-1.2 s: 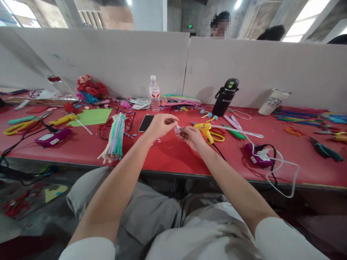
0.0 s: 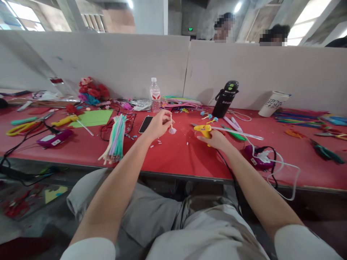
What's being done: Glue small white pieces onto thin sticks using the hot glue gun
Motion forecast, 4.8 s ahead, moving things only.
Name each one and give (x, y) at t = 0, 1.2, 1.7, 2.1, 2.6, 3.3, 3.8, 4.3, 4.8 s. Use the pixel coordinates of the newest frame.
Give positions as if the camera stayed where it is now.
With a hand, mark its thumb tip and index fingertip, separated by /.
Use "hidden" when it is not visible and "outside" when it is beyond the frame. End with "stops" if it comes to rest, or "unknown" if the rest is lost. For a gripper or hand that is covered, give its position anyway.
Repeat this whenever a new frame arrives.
thin stick with pale pink flower head: (172, 129) (174, 132) (174, 132) (174, 132) (170, 126) (166, 126) (161, 125) (170, 137) (170, 139)
yellow hot glue gun: (204, 131) (194, 134) (194, 134) (195, 134) (196, 134) (204, 131) stops
left hand: (171, 122)/(172, 116) (175, 126)/(176, 122) (175, 126)/(176, 121) (174, 126)/(175, 120) (169, 120)/(170, 113) (165, 119)/(168, 114) (161, 115)/(164, 112) (173, 129)/(176, 129) (179, 129)/(177, 131)
right hand: (199, 137)/(206, 138) (189, 138)/(191, 143) (189, 138)/(192, 143) (189, 139)/(189, 140) (190, 137)/(191, 137) (196, 147)/(197, 145) (153, 147)/(153, 148) (178, 129)/(181, 133) (179, 129)/(180, 134)

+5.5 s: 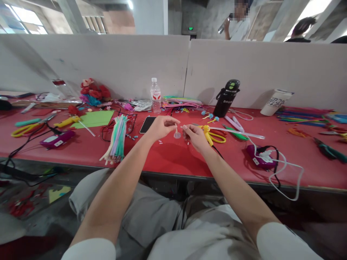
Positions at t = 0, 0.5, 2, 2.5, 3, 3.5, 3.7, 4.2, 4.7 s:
thin stick with pale pink flower head: (177, 134) (176, 129) (178, 130) (179, 131) (178, 132) (178, 132) (179, 132) (172, 127) (174, 129)
left hand: (178, 128)/(180, 125) (176, 124)/(177, 123) (178, 125)/(178, 123) (179, 125)/(178, 123) (180, 126)/(179, 123) (180, 127)/(180, 124) (180, 127)/(180, 124) (172, 121)/(173, 118) (176, 123)/(177, 119)
right hand: (184, 126)/(185, 133) (181, 128)/(183, 135) (182, 128)/(184, 133) (182, 131)/(182, 131) (182, 132)/(183, 132) (181, 133)/(183, 133) (181, 133)/(183, 133) (191, 134)/(194, 144) (219, 140)/(227, 139)

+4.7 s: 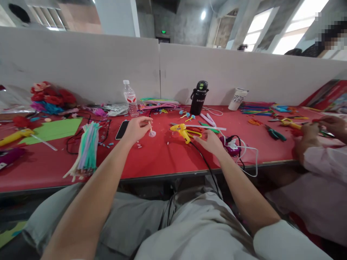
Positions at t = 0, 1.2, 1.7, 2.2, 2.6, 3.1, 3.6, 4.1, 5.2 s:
thin stick with pale pink flower head: (152, 132) (154, 137) (153, 137) (154, 137) (154, 137) (152, 134) (141, 129) (136, 126) (147, 140)
yellow hot glue gun: (181, 131) (173, 135) (173, 136) (172, 136) (173, 136) (172, 136) (179, 130) stops
right hand: (195, 137)/(202, 135) (169, 140)/(171, 145) (168, 141)/(173, 146) (168, 141)/(173, 146) (168, 141)/(171, 146) (168, 142)/(170, 146) (179, 140)/(184, 137) (148, 146)/(146, 148) (153, 132)/(153, 134)

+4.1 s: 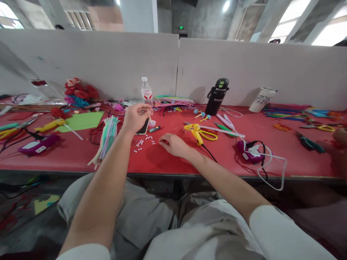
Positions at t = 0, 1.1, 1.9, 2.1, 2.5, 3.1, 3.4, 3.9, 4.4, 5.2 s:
thin stick with pale pink flower head: (152, 121) (162, 136) (165, 140) (167, 139) (165, 136) (165, 133) (165, 133) (165, 135) (164, 131) (169, 133)
small white piece: hidden (167, 127) (171, 128) (172, 128) (172, 126) (168, 131) (168, 133) (167, 135) (167, 131) hidden
left hand: (152, 112)/(152, 109) (165, 129)/(167, 128) (170, 130)/(170, 132) (171, 130)/(171, 132) (169, 128)/(168, 127) (168, 127)/(166, 124) (168, 128)/(167, 125) (167, 129)/(168, 126) (166, 125)/(166, 122) (171, 126)/(172, 123)
right hand: (162, 143)/(160, 144) (168, 129)/(168, 131) (172, 129)/(171, 132) (173, 129)/(173, 131) (173, 128)/(173, 130) (170, 133)/(170, 133) (170, 134)/(169, 135) (170, 136)/(169, 138) (171, 131)/(169, 133) (171, 131)/(175, 133)

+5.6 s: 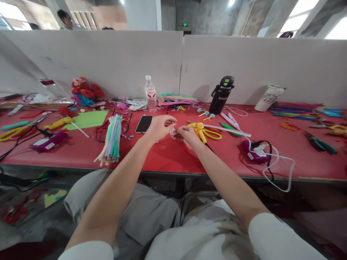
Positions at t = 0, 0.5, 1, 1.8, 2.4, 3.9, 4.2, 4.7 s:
thin stick with pale pink flower head: (173, 131) (173, 132) (166, 127) (166, 129) (169, 130) (168, 129) (162, 122) (153, 119)
yellow hot glue gun: (199, 129) (199, 129) (199, 129) (192, 126) (189, 130) (189, 131) (190, 130) (197, 129)
left hand: (175, 125)/(177, 123) (176, 125)/(177, 123) (168, 120)/(169, 119) (169, 123)/(168, 118) (171, 123)/(170, 119) (169, 122)/(168, 117) (162, 116)/(160, 109) (154, 112)/(150, 105)
right hand: (174, 130)/(180, 132) (174, 130)/(180, 132) (182, 133)/(184, 140) (187, 132)/(187, 134) (185, 136)/(187, 141) (185, 137)/(188, 142) (187, 135)/(186, 134) (197, 139)/(204, 137)

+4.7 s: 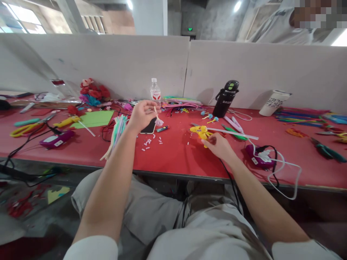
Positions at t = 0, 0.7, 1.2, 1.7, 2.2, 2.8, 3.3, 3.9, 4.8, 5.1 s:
thin stick with pale pink flower head: (159, 121) (159, 122) (158, 124) (169, 138) (169, 140) (172, 138) (171, 135) (170, 134) (175, 132) (176, 132)
small white piece: hidden hidden (157, 139) (176, 129) (176, 131) (178, 128) (174, 133) (173, 135) hidden hidden
left hand: (161, 113)/(157, 107) (160, 114)/(161, 112) (160, 117)/(162, 114) (175, 131)/(176, 131) (176, 132)/(176, 133) (177, 130)/(177, 131) (174, 129)/(177, 124) (174, 128)/(176, 124) (179, 125)/(181, 123) (179, 125)/(180, 122)
right hand: (202, 141)/(208, 140) (152, 138)/(155, 138) (158, 138)/(159, 140) (177, 130)/(176, 131) (177, 130)/(177, 133) (179, 129)/(178, 131) (176, 135)/(176, 136) (176, 137)/(173, 138) (177, 130)/(185, 134) (177, 130)/(186, 134)

